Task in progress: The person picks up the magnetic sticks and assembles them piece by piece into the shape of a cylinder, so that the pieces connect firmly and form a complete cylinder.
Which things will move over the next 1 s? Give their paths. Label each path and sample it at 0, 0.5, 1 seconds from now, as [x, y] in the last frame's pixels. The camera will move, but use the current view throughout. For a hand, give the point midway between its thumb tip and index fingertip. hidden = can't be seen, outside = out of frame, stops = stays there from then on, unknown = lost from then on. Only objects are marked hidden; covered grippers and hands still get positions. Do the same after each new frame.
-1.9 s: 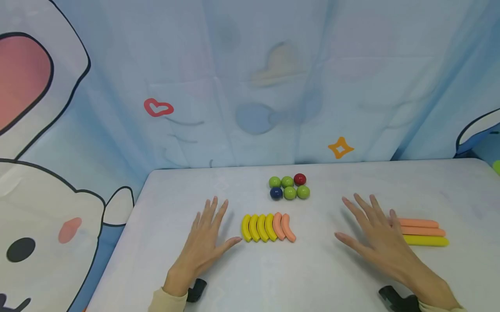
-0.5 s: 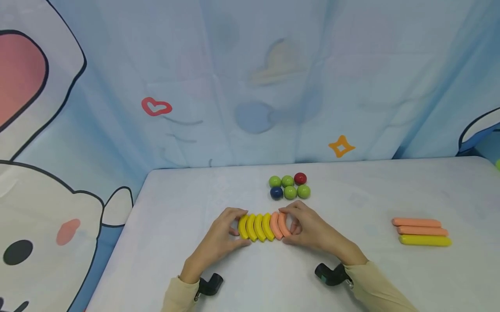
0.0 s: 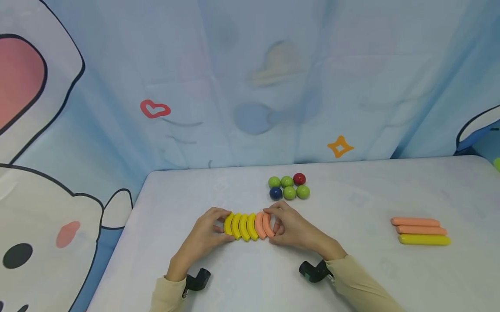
bunch of three yellow curved sticks: [235, 226] [227, 226] [224, 223]
yellow curved magnetic stick: [251, 226] [242, 226] [239, 223]
pink curved magnetic stick: [266, 224] [257, 223] [253, 222]
pink curved magnetic stick: [259, 225] [250, 225] [246, 223]
right hand: [281, 223] [271, 221] [267, 221]

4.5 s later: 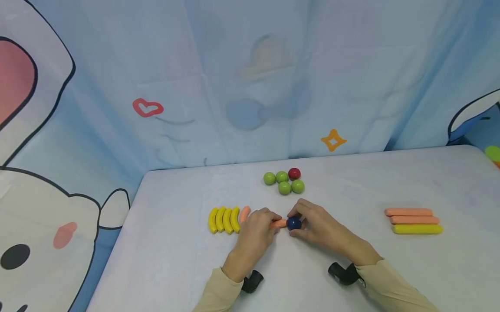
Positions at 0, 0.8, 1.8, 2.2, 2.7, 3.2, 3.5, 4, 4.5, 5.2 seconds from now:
pink curved magnetic stick: [278, 224] [289, 217] [302, 213] [307, 218] [312, 217] [310, 213] [305, 212] [306, 212] [303, 212] [313, 210]
dark blue magnetic ball: [294, 224] [310, 218] [319, 217] [325, 221] [330, 222] [325, 218] [320, 218] [319, 219] [321, 225] [324, 234]
green magnetic ball: [284, 188] [284, 188] [284, 188] [288, 188] [284, 209] [283, 217] [287, 215] [288, 214] [286, 212] [297, 205]
left hand: [293, 222] [292, 220] [280, 198] [302, 188] [298, 208] [300, 214] [303, 215] [303, 213] [296, 210] [268, 213]
right hand: [302, 224] [314, 218] [315, 214] [319, 217] [324, 217] [322, 214] [317, 212] [316, 212] [313, 212] [323, 211]

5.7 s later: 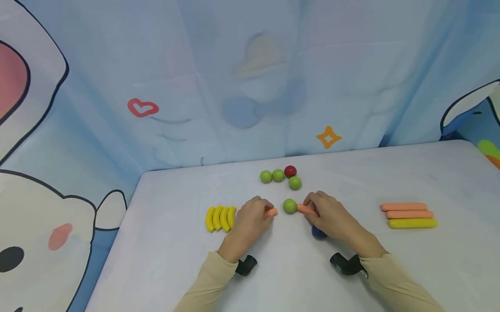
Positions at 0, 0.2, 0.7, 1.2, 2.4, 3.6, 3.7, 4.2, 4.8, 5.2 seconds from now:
right hand: [316, 209] [314, 210] [303, 207] [295, 209] [324, 240] [324, 239] [325, 238] [326, 237] [325, 240] [314, 215]

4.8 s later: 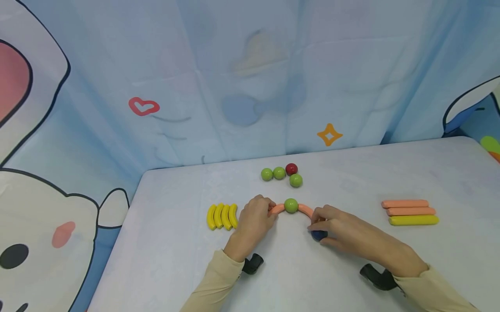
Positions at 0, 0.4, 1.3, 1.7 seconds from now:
pink curved magnetic stick: [307, 211] [308, 212] [320, 224] [330, 227]
pink curved magnetic stick: [277, 209] [277, 209] [281, 208] [295, 204]
dark blue magnetic ball: [319, 234] [319, 232] [321, 239] [326, 243]
green magnetic ball: [291, 205] [291, 206] [299, 204] [315, 204]
left hand: [289, 210] [289, 210] [288, 210] [296, 199]
right hand: [326, 237] [315, 213] [302, 207] [315, 205]

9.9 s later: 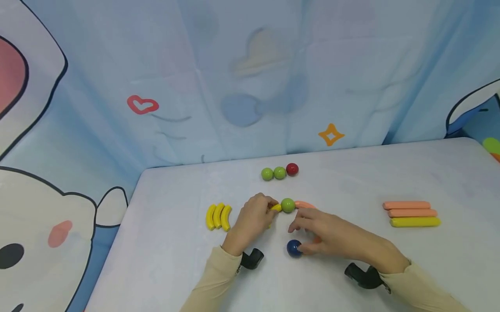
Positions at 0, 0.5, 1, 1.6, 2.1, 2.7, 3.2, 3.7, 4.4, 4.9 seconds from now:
pink curved magnetic stick: [316, 241] [301, 247] [291, 245] [294, 247] [298, 247] [297, 249] [279, 241] [277, 239] [272, 236] [272, 236]
pink curved magnetic stick: [305, 205] [309, 210] [307, 212] hidden hidden [314, 224] [306, 222] [303, 213] [302, 227] [304, 226]
dark blue magnetic ball: [294, 248] [285, 244] [277, 239] [276, 237] [276, 237] [275, 237] [266, 225] [264, 220] [262, 215] [262, 215]
green magnetic ball: [321, 222] [320, 221] hidden hidden [315, 233] [315, 236] [300, 239] [297, 239] [292, 238] [292, 239]
left hand: [290, 207] [291, 209] [291, 209] [291, 209] [292, 237] [292, 237] [283, 225] [278, 214] stops
right hand: [306, 238] [298, 244] [291, 237] [296, 222] [297, 206] [299, 207] [310, 228] [306, 243] [298, 231] [304, 204]

